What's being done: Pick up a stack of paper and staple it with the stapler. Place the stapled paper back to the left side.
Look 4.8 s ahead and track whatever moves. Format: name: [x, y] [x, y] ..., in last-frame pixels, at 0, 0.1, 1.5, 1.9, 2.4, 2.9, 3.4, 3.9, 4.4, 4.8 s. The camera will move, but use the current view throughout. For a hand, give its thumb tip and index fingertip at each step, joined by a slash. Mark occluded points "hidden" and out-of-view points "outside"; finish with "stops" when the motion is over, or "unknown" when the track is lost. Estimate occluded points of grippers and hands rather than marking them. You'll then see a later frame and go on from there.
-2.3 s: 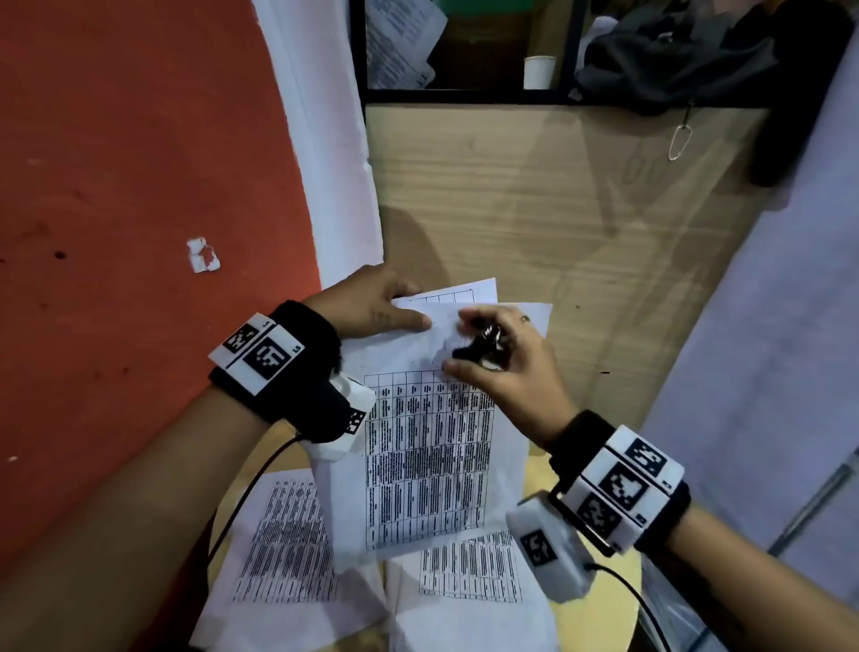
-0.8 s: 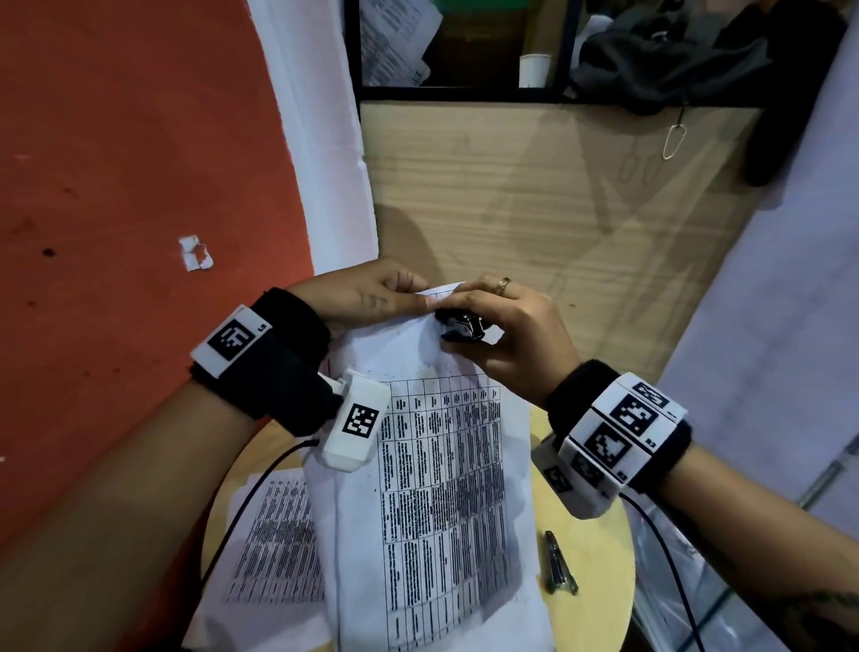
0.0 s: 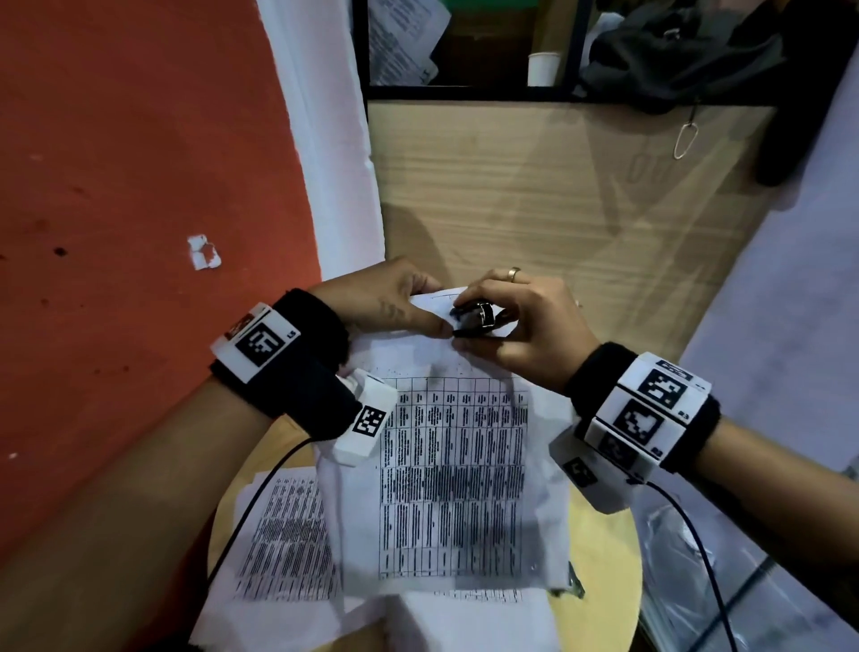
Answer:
small black staple remover: [474, 319] [474, 318] [481, 382] [520, 379] [513, 521] [489, 583] [486, 581] [486, 583] [527, 491] [512, 424]
set of printed sheets: [450, 450] [451, 448] [416, 415] [444, 404] [319, 509] [314, 550] [303, 539] stops
set of printed sheets: [476, 616] [476, 616] [476, 616] [476, 616] [476, 616] [476, 616] [476, 616] [490, 479] [497, 430] [485, 438]
left hand: [453, 340]/[452, 333] [456, 335]/[453, 330] [400, 340]/[396, 340] [353, 416]/[345, 399] [275, 498]/[261, 475] [278, 502]/[250, 480] [421, 529]/[391, 508] [418, 496]/[398, 496] [426, 474]/[421, 467] [422, 439]/[418, 435]
right hand: [454, 340]/[455, 309] [455, 337]/[456, 307] [471, 415]/[459, 382] [518, 391]/[500, 375] [496, 526]/[500, 518] [475, 580]/[480, 601] [476, 569]/[482, 591] [476, 576]/[483, 591] [507, 488]/[524, 485] [496, 441]/[498, 409]

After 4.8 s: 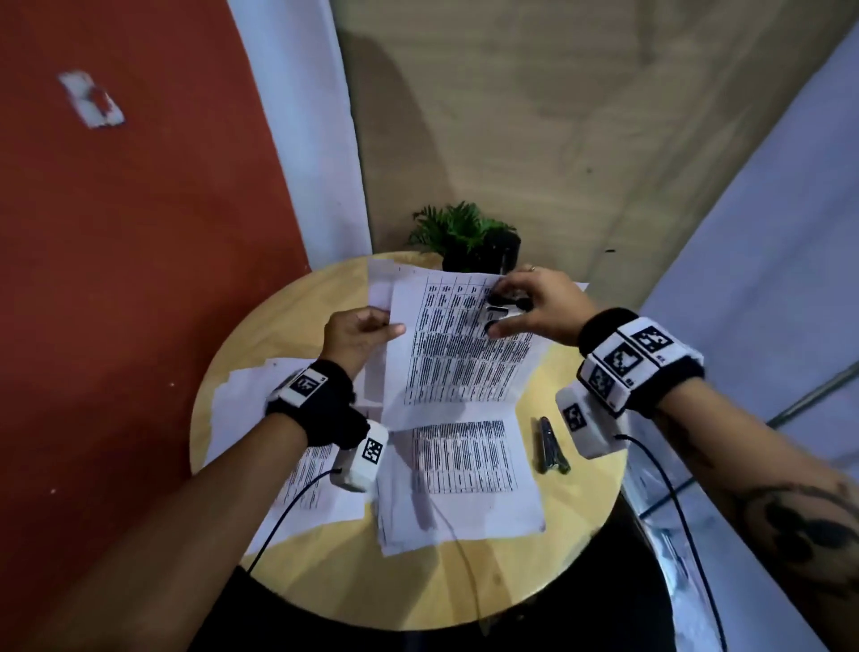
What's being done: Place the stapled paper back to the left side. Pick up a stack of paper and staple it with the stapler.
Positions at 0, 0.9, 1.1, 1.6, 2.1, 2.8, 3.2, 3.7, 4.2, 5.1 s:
small black staple remover: [505, 311] [527, 143] [527, 111] [532, 70] [464, 30] [411, 52] [416, 72] [412, 76] [445, 28] [437, 44]
set of printed sheets: [459, 343] [437, 249] [426, 225] [443, 190] [431, 184] [428, 230] [421, 233] [414, 238] [410, 225] [365, 177]
left hand: [401, 331]/[395, 328] [366, 135]/[307, 45] [353, 88]/outside [394, 36]/[388, 64] [386, 36]/[367, 66] [407, 36]/[376, 76] [393, 105]/[386, 80] [381, 96]/[389, 80] [386, 28]/[405, 26] [384, 67]/[335, 88]
right hand: [485, 331]/[489, 295] [499, 167]/[505, 132] [492, 149]/[499, 105] [499, 112]/[509, 60] [423, 95]/outside [400, 94]/[372, 10] [402, 86]/[383, 43] [389, 98]/[383, 51] [375, 67]/outside [367, 86]/[395, 73]

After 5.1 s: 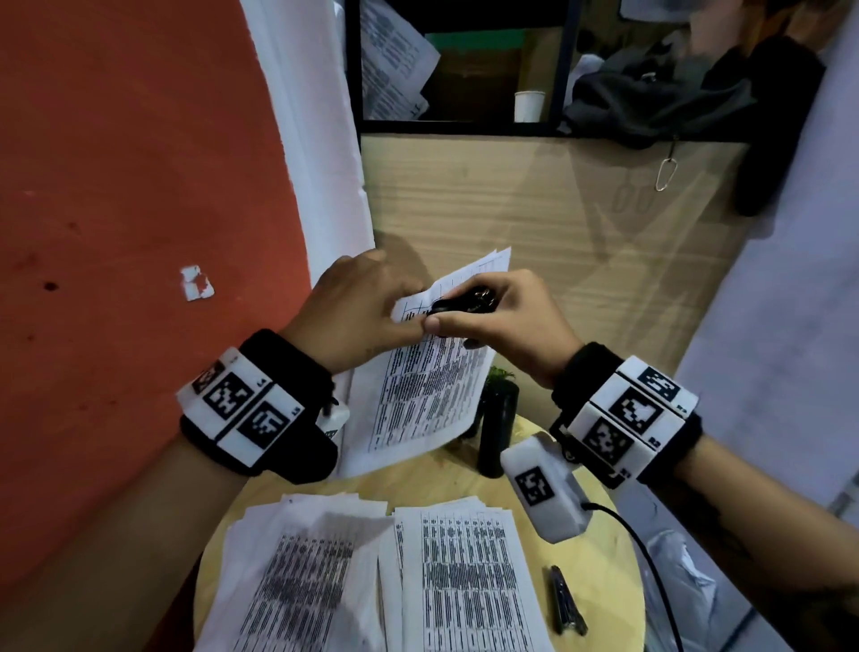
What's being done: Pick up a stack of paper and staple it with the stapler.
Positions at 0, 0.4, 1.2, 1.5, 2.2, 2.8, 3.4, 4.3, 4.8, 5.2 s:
small black staple remover: [464, 302] [468, 311] [476, 315] [484, 309] [487, 339] [493, 332] [488, 313] [471, 325] [473, 320] [492, 301]
set of printed sheets: [423, 376] [417, 372] [457, 413] [462, 412] [416, 399] [431, 404] [458, 423] [457, 438] [460, 435] [452, 412]
left hand: [437, 320]/[403, 320] [437, 330]/[417, 330] [441, 333]/[428, 333] [438, 334]/[416, 337] [419, 332]/[412, 326] [454, 318]/[442, 312] [457, 318]/[441, 321] [458, 335]/[443, 327] [451, 325]/[458, 323] [456, 308]/[456, 312]
right hand: [424, 323]/[439, 313] [436, 308]/[439, 310] [442, 339]/[448, 294] [444, 326]/[455, 298] [463, 372]/[463, 327] [471, 366]/[466, 331] [466, 341]/[466, 289] [457, 340]/[457, 311] [454, 334]/[457, 309] [456, 318]/[467, 285]

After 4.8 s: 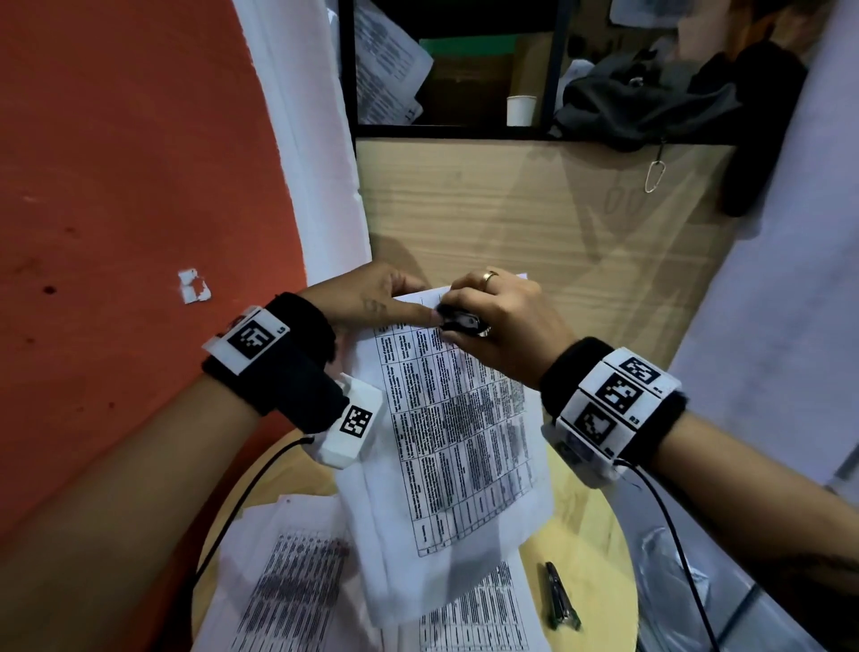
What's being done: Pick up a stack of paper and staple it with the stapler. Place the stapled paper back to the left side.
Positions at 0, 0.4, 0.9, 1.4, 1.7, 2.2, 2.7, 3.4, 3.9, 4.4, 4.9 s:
small black staple remover: [462, 319] [479, 301] [490, 308] [493, 350] [496, 343] [484, 374] [492, 525] [473, 601] [473, 600] [472, 595] [484, 594]
set of printed sheets: [450, 430] [442, 408] [420, 392] [413, 395] [429, 385] [406, 396] [284, 556] [277, 594] [250, 578] stops
loose pile of printed papers: [291, 594] [291, 594] [291, 594] [291, 594] [291, 594] [291, 594] [291, 594] [314, 567] [276, 572] [256, 583] [256, 583]
left hand: [441, 324]/[448, 322] [445, 307]/[445, 311] [446, 292]/[428, 298] [417, 316]/[408, 316] [398, 322]/[380, 319] [352, 389]/[336, 370] [257, 529]/[244, 521] [372, 628]/[351, 576] [339, 626]/[319, 574] [426, 576]/[393, 555] [429, 581]/[382, 547]
right hand: [443, 333]/[447, 309] [445, 317]/[455, 285] [455, 319]/[473, 307] [476, 358]/[478, 341] [485, 347]/[484, 330] [479, 366]/[480, 359] [487, 519]/[487, 528] [468, 607]/[484, 604] [464, 600]/[480, 593] [459, 615]/[484, 604] [469, 605]/[491, 604]

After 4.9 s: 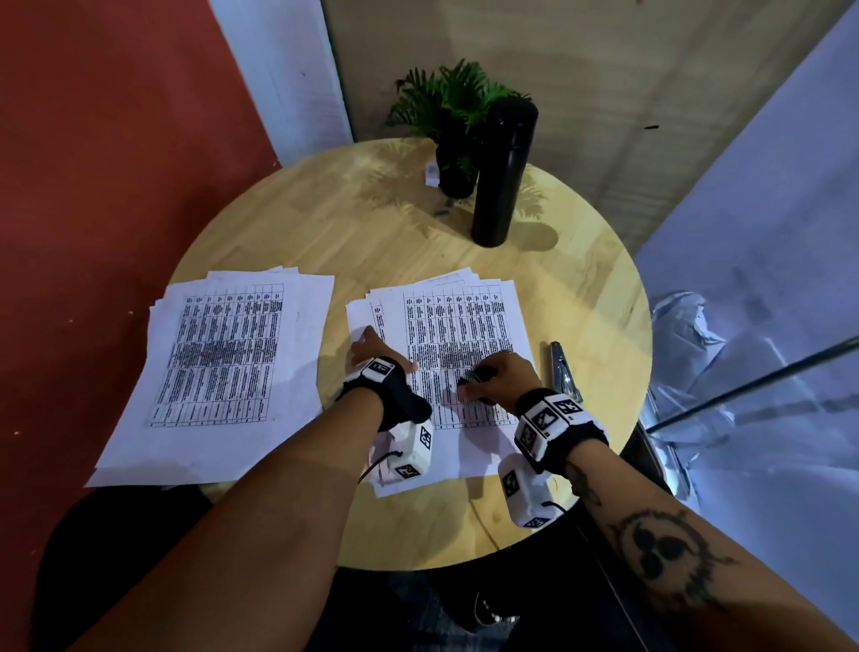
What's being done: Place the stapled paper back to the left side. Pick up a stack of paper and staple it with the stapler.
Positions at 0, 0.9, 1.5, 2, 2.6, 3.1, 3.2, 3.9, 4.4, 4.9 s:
small black staple remover: [475, 380] [471, 393] [471, 395] [475, 394] [492, 294] [485, 218] [493, 198] outside outside hidden
set of printed sheets: [447, 370] [447, 370] [447, 370] [447, 369] [442, 341] [406, 284] [405, 269] hidden hidden hidden
left hand: [415, 362]/[361, 330] [416, 363]/[386, 335] [434, 365]/[386, 333] [399, 341]/[367, 345] [380, 322]/[372, 305] [335, 288]/[330, 263] [322, 296]/[317, 279] unknown
right hand: [457, 391]/[482, 391] [457, 385]/[468, 383] [460, 389]/[469, 386] [461, 388]/[471, 385] [465, 314]/[484, 281] [458, 250]/[464, 200] [464, 243]/[467, 191] outside outside unknown

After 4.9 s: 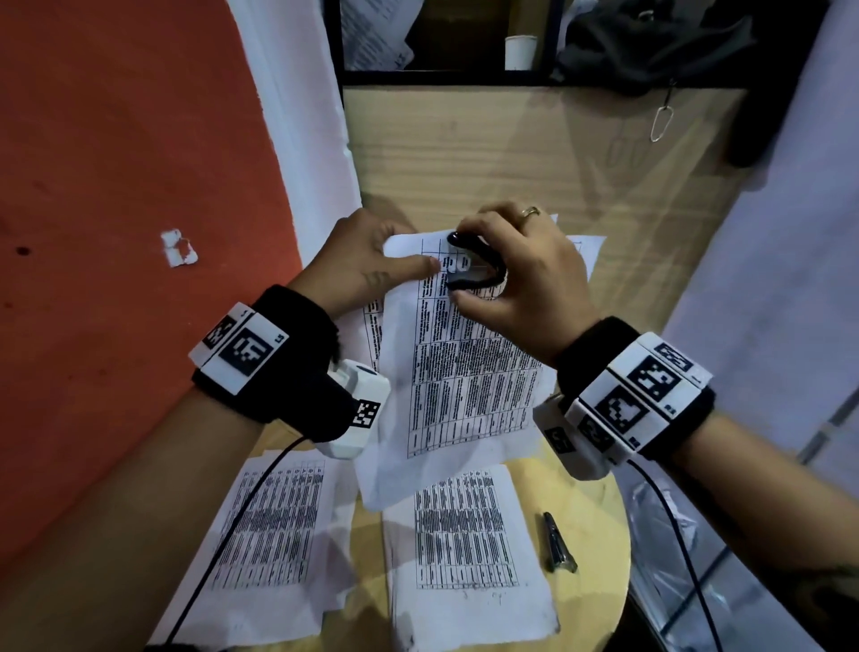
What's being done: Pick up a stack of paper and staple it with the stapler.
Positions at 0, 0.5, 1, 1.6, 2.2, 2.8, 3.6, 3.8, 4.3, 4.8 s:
small black staple remover: [475, 261] [448, 272] [446, 278] [452, 279] [465, 276] [461, 287] [483, 326] [489, 304] stops
set of printed sheets: [463, 366] [459, 378] [456, 380] [455, 383] [469, 375] [460, 370] [438, 368] [444, 371] [448, 371] [458, 370]
left hand: [445, 260]/[421, 267] [447, 267]/[423, 277] [448, 273]/[400, 281] [434, 287]/[427, 285] [438, 277]/[444, 271] [456, 268]/[420, 287] [444, 283]/[424, 274] [442, 292]/[421, 280] [427, 299]/[415, 291] [451, 289]/[427, 274]
right hand: [456, 286]/[460, 235] [435, 295]/[428, 250] [442, 290]/[427, 264] [442, 299]/[434, 267] [442, 289]/[443, 260] [447, 297]/[446, 274] [469, 344]/[466, 308] [471, 328]/[472, 290] [474, 347]/[462, 305] [474, 337]/[461, 297]

